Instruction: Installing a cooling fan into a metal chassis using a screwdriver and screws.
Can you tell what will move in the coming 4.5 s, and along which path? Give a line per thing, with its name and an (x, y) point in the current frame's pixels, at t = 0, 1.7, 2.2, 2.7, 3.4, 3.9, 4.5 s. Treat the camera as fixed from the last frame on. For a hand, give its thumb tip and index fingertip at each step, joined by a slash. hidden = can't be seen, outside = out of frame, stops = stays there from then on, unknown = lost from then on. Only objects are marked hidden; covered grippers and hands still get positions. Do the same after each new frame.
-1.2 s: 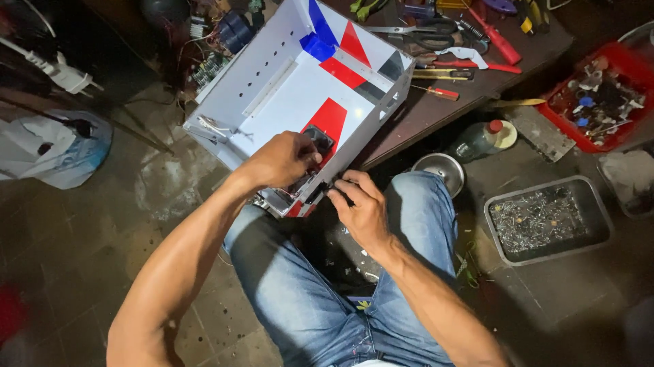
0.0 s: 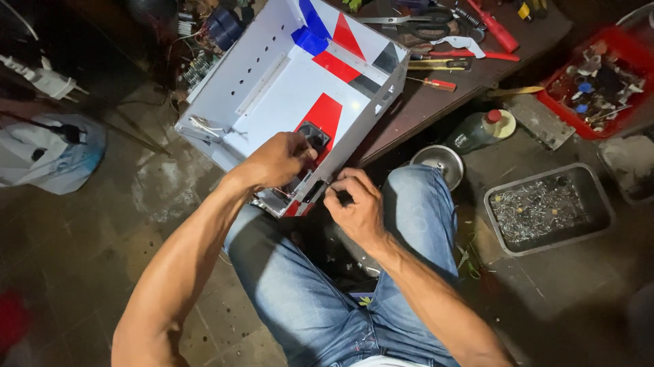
small metal screw: hidden hidden (343, 188) (325, 189) stops
right hand: (330, 188)/(333, 189) (537, 205)/(542, 204) (349, 194)/(347, 188) (327, 192)/(325, 187) (325, 187)/(330, 185) stops

